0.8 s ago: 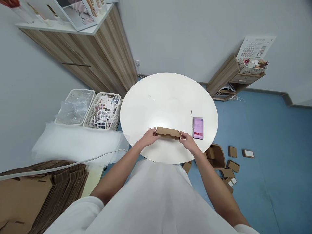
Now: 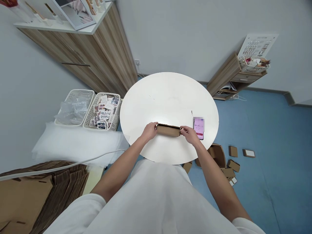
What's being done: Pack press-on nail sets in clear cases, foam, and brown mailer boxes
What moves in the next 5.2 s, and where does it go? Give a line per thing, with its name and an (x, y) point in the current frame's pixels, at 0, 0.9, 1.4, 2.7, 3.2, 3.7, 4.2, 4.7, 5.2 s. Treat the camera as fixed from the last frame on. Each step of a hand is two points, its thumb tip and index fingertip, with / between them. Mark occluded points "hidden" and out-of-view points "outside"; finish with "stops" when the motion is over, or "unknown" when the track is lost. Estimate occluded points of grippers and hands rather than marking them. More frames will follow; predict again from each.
brown cardboard mailer box: (168, 130) (167, 133) (167, 133) (168, 138) (168, 142) (173, 149) (229, 174) (259, 174) hidden
left hand: (157, 131)/(160, 126) (157, 130)/(157, 126) (155, 137)/(158, 131) (159, 140)/(154, 135) (158, 145)/(159, 139) (165, 150)/(164, 141) (221, 170)/(220, 157) (251, 174)/(244, 159) (222, 160)/(219, 150)
right hand: (181, 131)/(180, 127) (180, 133)/(180, 130) (178, 141)/(177, 135) (177, 145)/(181, 137) (174, 153)/(178, 147) (180, 160)/(184, 156) (235, 186)/(239, 184) (256, 188)/(267, 191) (244, 177)/(241, 171)

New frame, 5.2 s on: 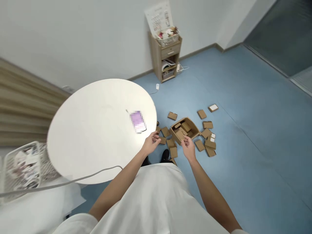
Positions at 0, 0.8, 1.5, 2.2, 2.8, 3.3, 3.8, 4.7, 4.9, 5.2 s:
card of dark blue press-on nails: (30, 187) (30, 187) (30, 187) (33, 187) (42, 183) (24, 184) (28, 184) (62, 164) (63, 166) (68, 161)
left hand: (160, 140)/(157, 132) (76, 190)/(78, 184) (28, 212)/(28, 208) (9, 198)/(16, 189) (25, 194)/(30, 188) (10, 196)/(15, 186) outside/(10, 188) (35, 176)/(49, 171) (36, 174)/(49, 170) (48, 170)/(57, 168)
right hand: (182, 141)/(183, 137) (86, 182)/(84, 179) (47, 191)/(47, 192) unknown

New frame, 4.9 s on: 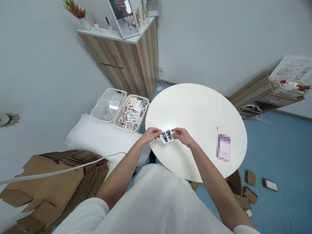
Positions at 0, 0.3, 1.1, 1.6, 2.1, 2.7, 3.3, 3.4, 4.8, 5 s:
card of dark blue press-on nails: (167, 136) (164, 131) (164, 132) (163, 131) (161, 128) (156, 120) stops
left hand: (162, 132)/(162, 133) (160, 132)/(160, 133) (159, 137)/(160, 134) (159, 135)/(161, 128) (157, 132)/(159, 126) (152, 123)/(154, 117) (151, 121)/(154, 115) (151, 121)/(154, 115) (128, 136)/(126, 131) (114, 131)/(109, 125)
right hand: (172, 135)/(171, 132) (171, 131)/(170, 130) (167, 136)/(168, 130) (168, 138)/(169, 132) (165, 137)/(167, 130) (161, 127)/(161, 120) (160, 126)/(160, 119) (160, 126)/(160, 120) (143, 133)/(143, 130) (129, 127)/(129, 122)

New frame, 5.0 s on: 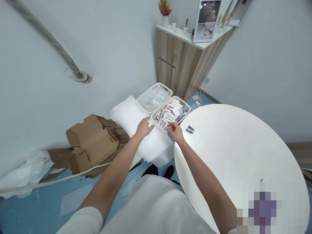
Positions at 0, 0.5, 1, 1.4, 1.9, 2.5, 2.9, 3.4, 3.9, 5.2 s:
clear hinged plastic case: hidden hidden (147, 109) (146, 107) (165, 120) (216, 181) (233, 205) (234, 192) (233, 199) (232, 196)
left hand: (153, 126)/(151, 118) (143, 112)/(144, 108) (143, 110)/(145, 105) (143, 107)/(142, 101) (162, 117)/(162, 114) (214, 176)/(209, 167) (231, 200)/(228, 197) (234, 197)/(232, 192) (230, 197)/(226, 176) (225, 204)/(233, 184)
right hand: (167, 129)/(168, 124) (151, 113)/(151, 109) (149, 110)/(148, 108) (149, 108)/(149, 105) (171, 121)/(173, 119) (226, 194)/(223, 183) (239, 214)/(237, 207) (231, 200)/(234, 194) (245, 208)/(242, 199) (230, 212)/(236, 196)

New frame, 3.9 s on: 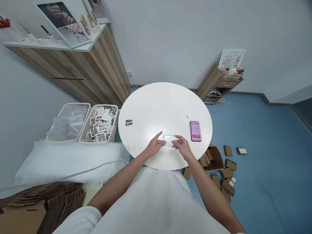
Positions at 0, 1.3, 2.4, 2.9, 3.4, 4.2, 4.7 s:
left hand: (165, 143)/(162, 132) (168, 149)/(166, 133) (168, 150)/(164, 132) (170, 150)/(167, 133) (170, 149)/(167, 133) (172, 147)/(169, 131) (172, 147)/(168, 130)
right hand: (174, 141)/(175, 137) (173, 150)/(170, 138) (173, 149)/(170, 137) (174, 149)/(171, 136) (174, 148)/(171, 136) (172, 147)/(172, 136) (173, 146)/(170, 130)

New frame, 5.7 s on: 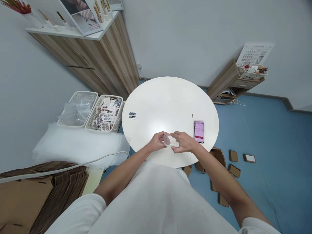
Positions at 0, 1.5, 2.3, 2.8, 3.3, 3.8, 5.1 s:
clear hinged plastic case: (170, 141) (170, 133) (168, 129) stops
left hand: (171, 148)/(171, 135) (165, 140)/(164, 132) (163, 139)/(165, 129) (164, 139)/(164, 128) (164, 143)/(163, 129) (160, 149)/(161, 136) (128, 119)/(129, 112)
right hand: (173, 148)/(169, 136) (175, 145)/(176, 131) (171, 140)/(172, 129) (172, 139)/(173, 129) (170, 141)/(176, 130) (167, 150)/(175, 137) (136, 121)/(137, 113)

